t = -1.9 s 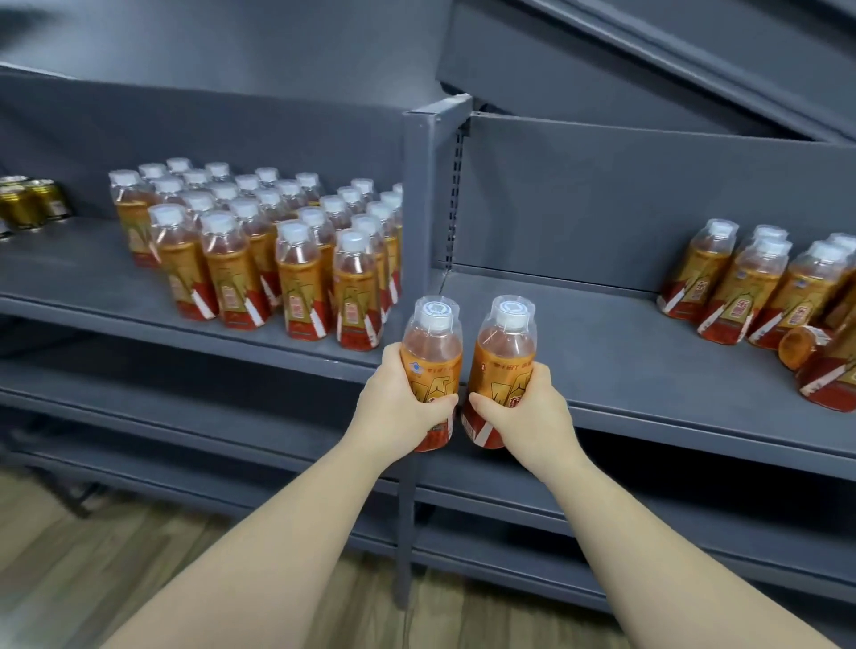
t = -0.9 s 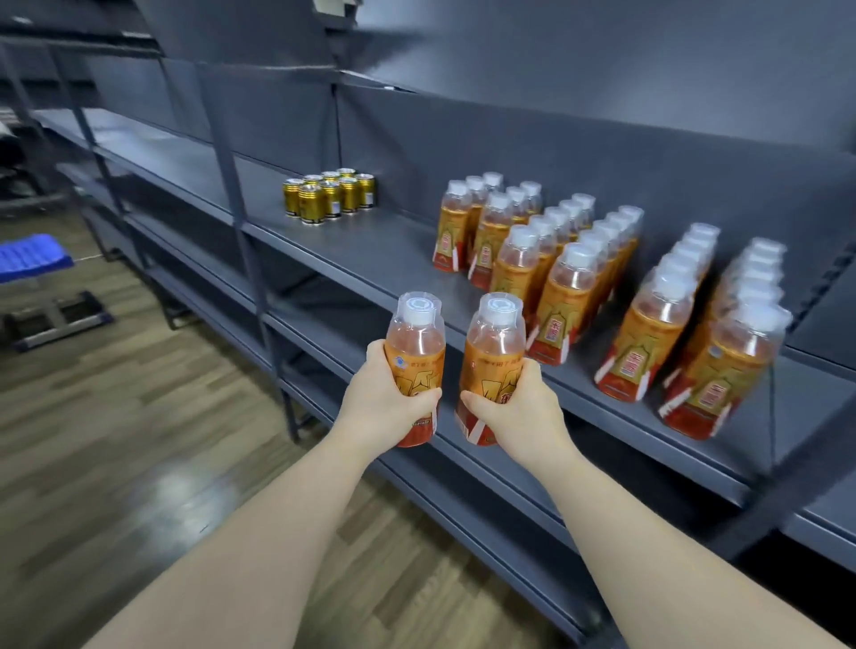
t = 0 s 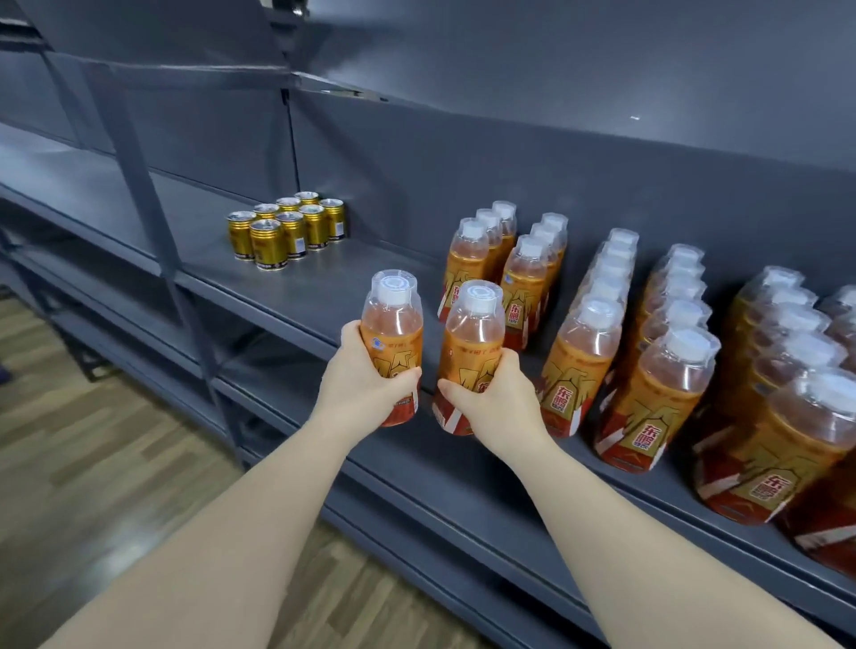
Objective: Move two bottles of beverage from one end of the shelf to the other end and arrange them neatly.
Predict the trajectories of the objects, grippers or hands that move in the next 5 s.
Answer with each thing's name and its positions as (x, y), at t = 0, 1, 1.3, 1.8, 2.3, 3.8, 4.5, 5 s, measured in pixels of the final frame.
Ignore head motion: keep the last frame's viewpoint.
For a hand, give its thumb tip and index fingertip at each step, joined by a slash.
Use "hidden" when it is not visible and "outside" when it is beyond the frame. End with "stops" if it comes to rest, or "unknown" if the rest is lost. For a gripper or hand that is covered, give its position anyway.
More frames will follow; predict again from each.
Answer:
orange drink bottle with clear cap: (392, 348) (444, 302) (454, 302) (456, 302) (458, 300) (459, 298) (449, 289) (445, 291)
orange drink bottle with clear cap: (469, 356) (503, 315) (513, 318) (517, 321) (518, 318) (517, 318) (503, 310) (503, 312)
left hand: (419, 367)/(375, 323) (452, 313)/(432, 276) (454, 311)/(442, 272) (454, 321)/(437, 284) (454, 316)/(442, 279) (455, 318)/(444, 279) (424, 325)/(428, 300) (497, 404)/(508, 359)
right hand: (442, 376)/(481, 351) (477, 317)/(512, 315) (478, 318)/(516, 318) (476, 324)/(527, 322) (479, 321)/(529, 318) (475, 324)/(527, 322) (452, 347)/(491, 337) (508, 418)/(552, 400)

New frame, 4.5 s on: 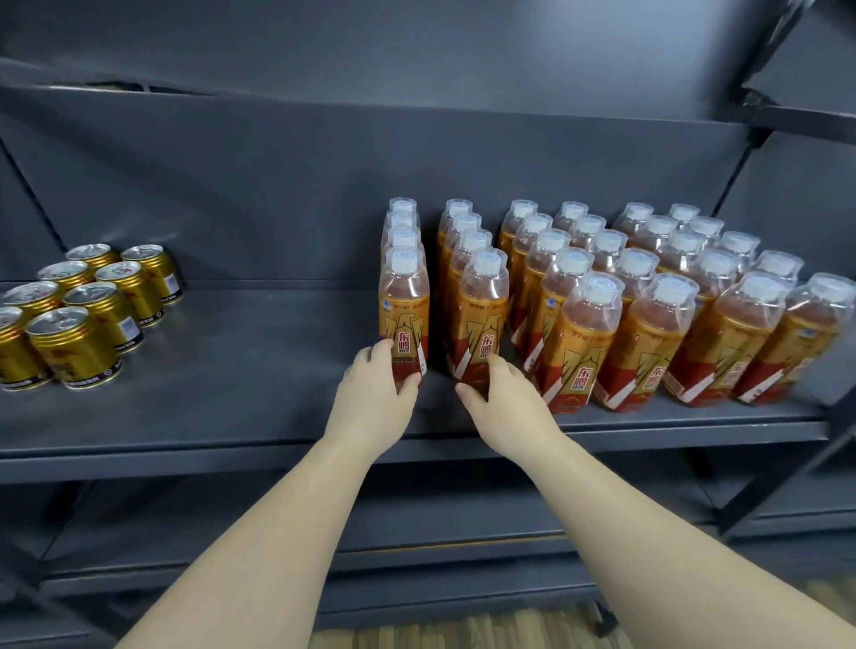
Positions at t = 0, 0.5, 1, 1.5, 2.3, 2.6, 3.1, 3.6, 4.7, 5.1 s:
left hand: (418, 370)/(397, 338) (555, 419)/(528, 367) outside/(847, 461) outside outside outside outside outside outside outside
right hand: (459, 379)/(481, 350) (577, 428)/(589, 388) outside outside outside outside outside outside outside outside

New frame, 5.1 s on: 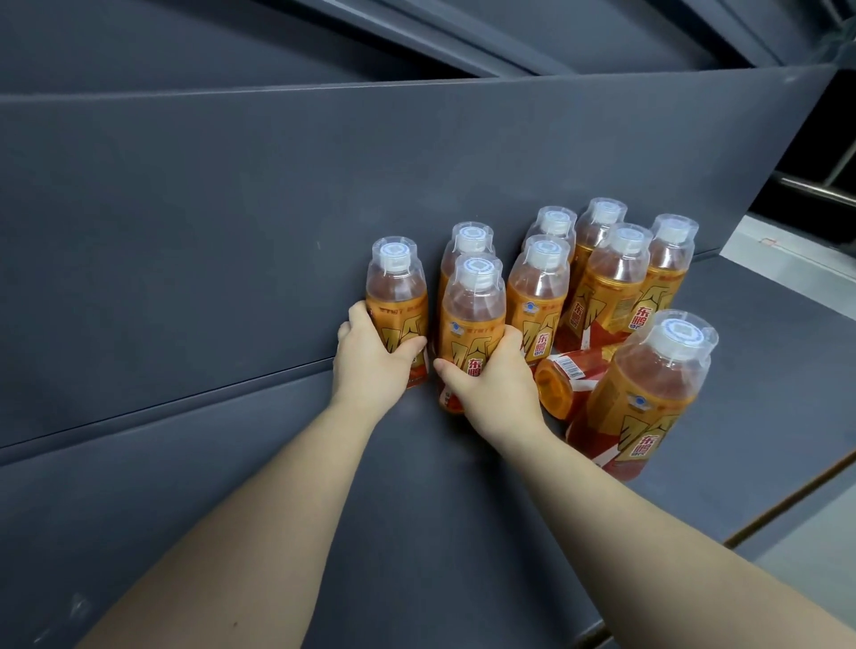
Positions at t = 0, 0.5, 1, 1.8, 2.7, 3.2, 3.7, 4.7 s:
orange drink bottle with clear cap: (397, 309) (346, 349) (346, 358) (311, 450) hidden hidden hidden hidden
orange drink bottle with clear cap: (471, 332) (454, 349) (450, 352) (442, 444) outside hidden hidden hidden
left hand: (421, 337)/(379, 314) (372, 373)/(329, 343) (385, 383)/(324, 347) (362, 473)/(283, 419) outside unknown
right hand: (435, 358)/(484, 330) (415, 374)/(468, 344) (413, 380)/(462, 347) (390, 472)/(462, 432) outside unknown

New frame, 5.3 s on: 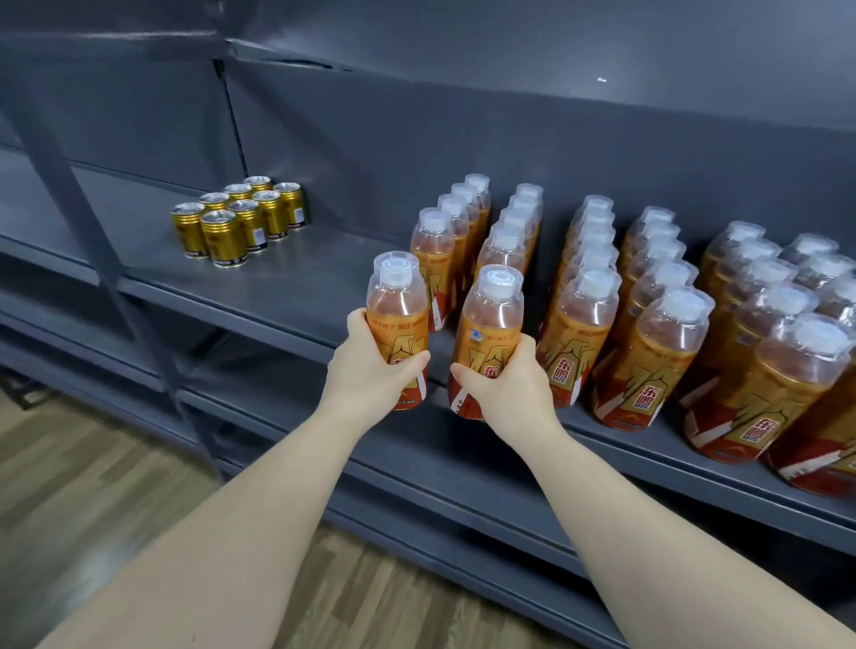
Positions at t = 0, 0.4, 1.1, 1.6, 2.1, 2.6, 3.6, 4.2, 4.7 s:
orange drink bottle with clear cap: (397, 329) (413, 304) (409, 294) stops
orange drink bottle with clear cap: (487, 341) (503, 317) (490, 318) (490, 318) (491, 314) stops
left hand: (426, 349)/(378, 312) (438, 323)/(394, 286) (428, 318)/(401, 279) (425, 339)/(401, 292) (429, 334)/(406, 287) (428, 334)/(408, 288) (418, 329)/(385, 282) (421, 366)/(412, 334) (622, 513)/(610, 441)
right hand: (456, 360)/(499, 338) (472, 330)/(516, 315) (456, 329)/(504, 318) (456, 334)/(506, 318) (457, 331)/(507, 314) (455, 330)/(505, 314) (453, 337)/(517, 324) (472, 389)/(519, 371) (673, 547)/(721, 511)

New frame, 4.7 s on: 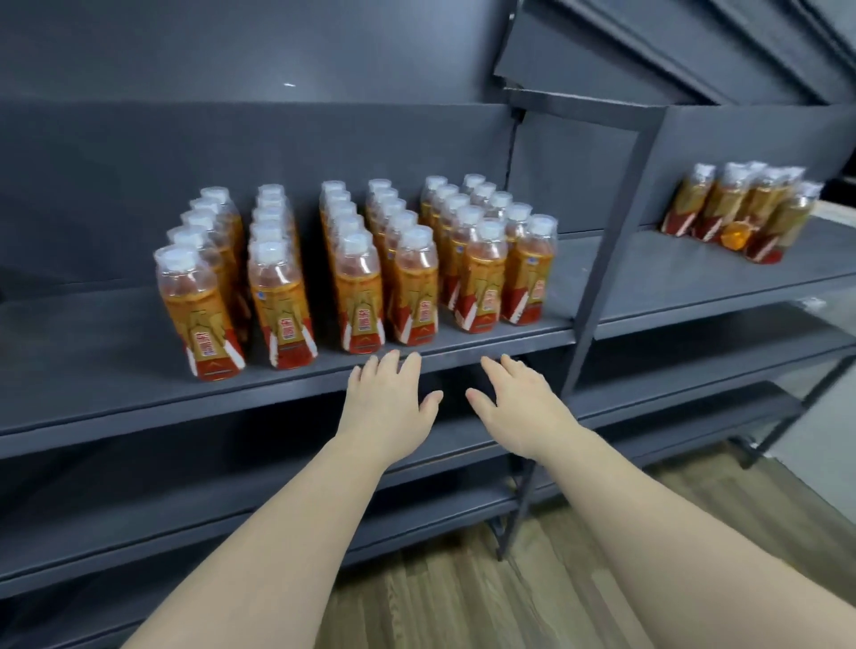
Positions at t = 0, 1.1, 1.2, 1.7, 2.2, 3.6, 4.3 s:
orange drink bottle with clear cap: (784, 223) (784, 223) (784, 223) (784, 223) (784, 223) (786, 220) (720, 215)
left hand: (438, 385)/(413, 348) (741, 350)/(717, 334) (745, 345)/(722, 329) (789, 313)/(766, 297) (821, 291)/(796, 273) (806, 230)/(760, 210) (734, 220)/(703, 212)
right hand: (470, 385)/(486, 352) (780, 360)/(796, 346) (785, 358)/(802, 347) (825, 324)/(839, 310) outside (818, 247)/(822, 240) (747, 219)/(750, 203)

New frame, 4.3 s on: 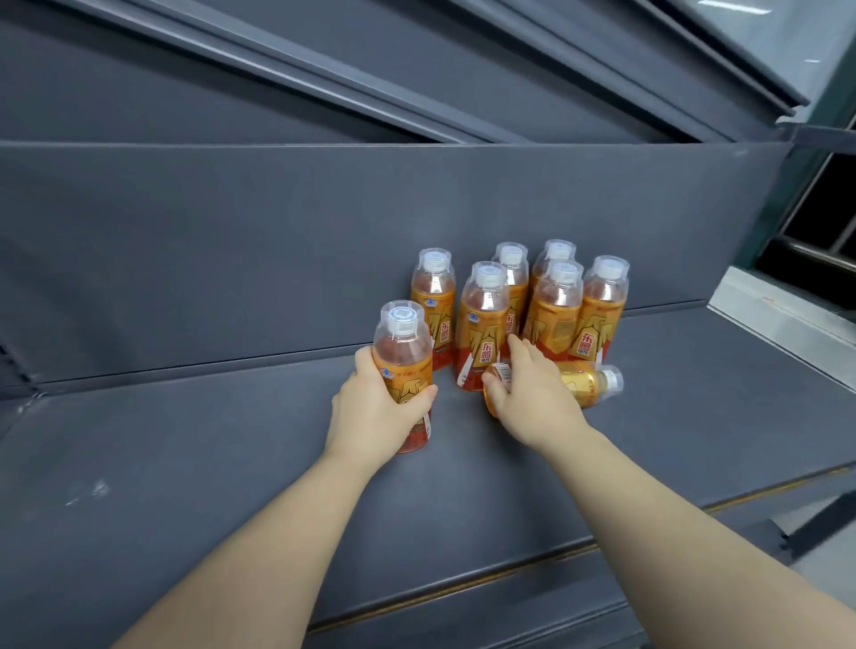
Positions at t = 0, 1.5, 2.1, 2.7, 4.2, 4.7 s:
orange drink bottle with clear cap: (403, 373) (347, 361) (291, 408) (207, 614) hidden hidden
orange drink bottle with clear cap: (481, 325) (430, 342) (391, 407) (368, 569) hidden hidden
left hand: (435, 383)/(387, 358) (381, 371)/(329, 348) (331, 417)/(282, 386) (274, 620)/(194, 551) unknown
right hand: (486, 370)/(513, 330) (405, 344)/(446, 315) (357, 409)/(411, 371) (312, 588)/(397, 508) unknown

